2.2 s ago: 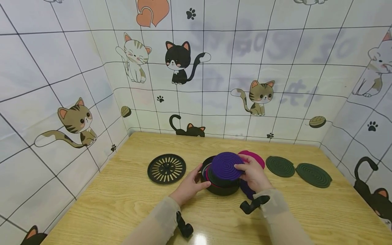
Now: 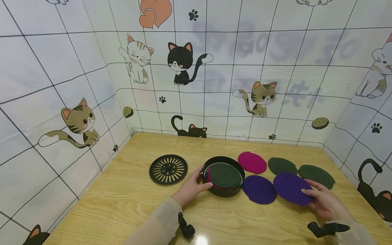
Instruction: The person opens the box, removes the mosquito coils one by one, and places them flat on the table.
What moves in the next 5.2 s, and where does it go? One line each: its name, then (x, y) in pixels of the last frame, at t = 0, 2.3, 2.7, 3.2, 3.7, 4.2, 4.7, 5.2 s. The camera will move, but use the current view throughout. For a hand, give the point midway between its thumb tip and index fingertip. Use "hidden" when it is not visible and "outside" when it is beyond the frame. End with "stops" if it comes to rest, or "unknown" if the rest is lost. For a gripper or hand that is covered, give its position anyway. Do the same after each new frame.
purple mosquito coil: (293, 189) (298, 198) stops
right hand: (304, 184) (305, 177) (269, 165) (241, 161) (231, 162) (229, 163) stops

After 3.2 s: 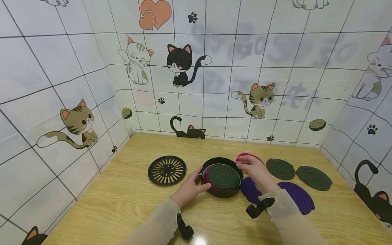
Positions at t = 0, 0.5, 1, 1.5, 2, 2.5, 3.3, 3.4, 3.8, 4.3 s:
right hand: (240, 162) (229, 163) (227, 164) (227, 165) (225, 165) (226, 164) (228, 163) (229, 162) (231, 162) (229, 165)

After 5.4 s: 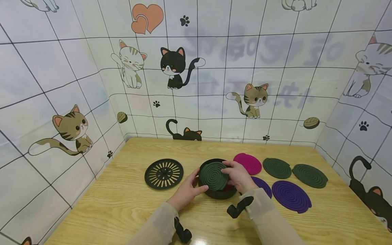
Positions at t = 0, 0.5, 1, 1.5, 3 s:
green mosquito coil: (214, 176) (214, 176) (215, 175) (225, 171) (310, 183)
right hand: (225, 166) (224, 167) (225, 167) (237, 163) (328, 182)

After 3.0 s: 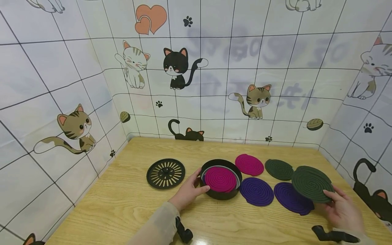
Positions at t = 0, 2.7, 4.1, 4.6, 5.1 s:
green mosquito coil: (313, 184) (337, 208) stops

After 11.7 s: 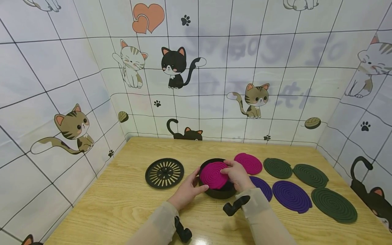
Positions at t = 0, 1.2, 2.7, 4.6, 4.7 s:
magenta mosquito coil: (214, 175) (215, 174) (251, 175) (274, 224) (275, 224)
right hand: (224, 167) (225, 166) (262, 168) (278, 209) (279, 210)

